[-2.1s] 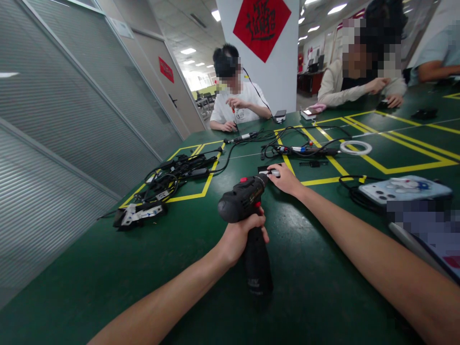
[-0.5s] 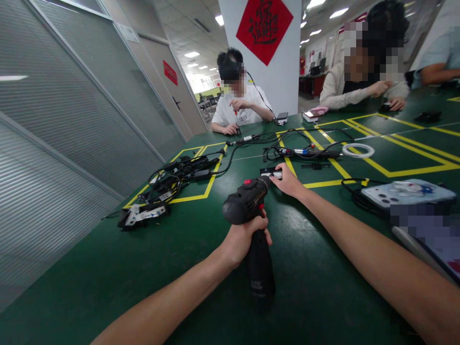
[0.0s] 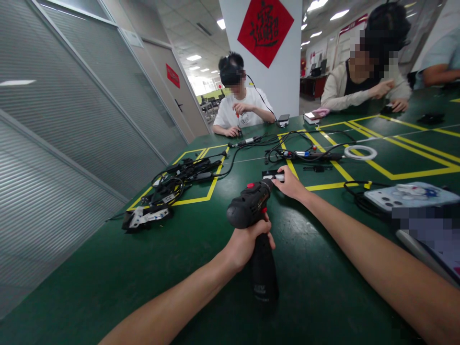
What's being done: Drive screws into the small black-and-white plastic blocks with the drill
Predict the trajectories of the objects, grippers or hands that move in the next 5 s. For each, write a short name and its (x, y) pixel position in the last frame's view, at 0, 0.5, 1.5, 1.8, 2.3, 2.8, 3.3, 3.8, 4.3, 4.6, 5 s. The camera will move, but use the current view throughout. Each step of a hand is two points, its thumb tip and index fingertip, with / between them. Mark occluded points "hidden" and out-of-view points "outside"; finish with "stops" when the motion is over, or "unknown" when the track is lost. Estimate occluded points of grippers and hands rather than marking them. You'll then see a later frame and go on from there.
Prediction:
black and red cordless drill: (252, 215) (252, 213) (252, 214) (252, 214) (251, 215) (245, 226) (246, 224) (249, 218) stops
left hand: (271, 225)/(273, 222) (271, 225)/(272, 220) (271, 226)/(273, 220) (271, 226)/(273, 222) (271, 226)/(272, 220) (264, 238)/(268, 226) (264, 236)/(269, 226) (264, 231)/(268, 222) (265, 230)/(268, 223) (266, 231)/(269, 223) (268, 232)/(271, 224)

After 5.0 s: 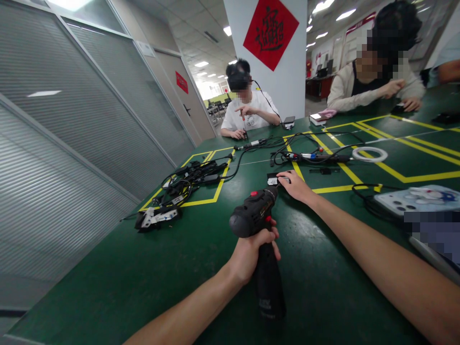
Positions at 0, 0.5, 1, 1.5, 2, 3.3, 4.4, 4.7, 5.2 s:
black and red cordless drill: (255, 222) (257, 221) (256, 224) (256, 223) (257, 222) (256, 223) (263, 219) (264, 213) (264, 209)
left hand: (275, 234)/(277, 226) (275, 233)/(278, 225) (275, 236)/(277, 227) (275, 234)/(277, 226) (276, 234)/(278, 227) (277, 234)/(277, 228) (283, 233)/(281, 226) (283, 227)/(283, 223) (280, 221)/(281, 218)

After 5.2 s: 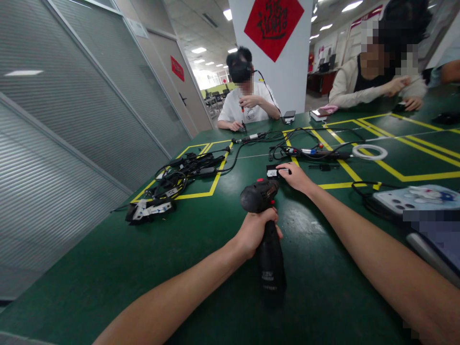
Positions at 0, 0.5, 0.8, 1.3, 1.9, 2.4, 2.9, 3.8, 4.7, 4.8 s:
black and red cordless drill: (262, 204) (259, 210) (260, 212) stops
left hand: (278, 217)/(279, 213) (277, 221)/(277, 216) (279, 224)/(279, 218) (282, 226)/(281, 219) stops

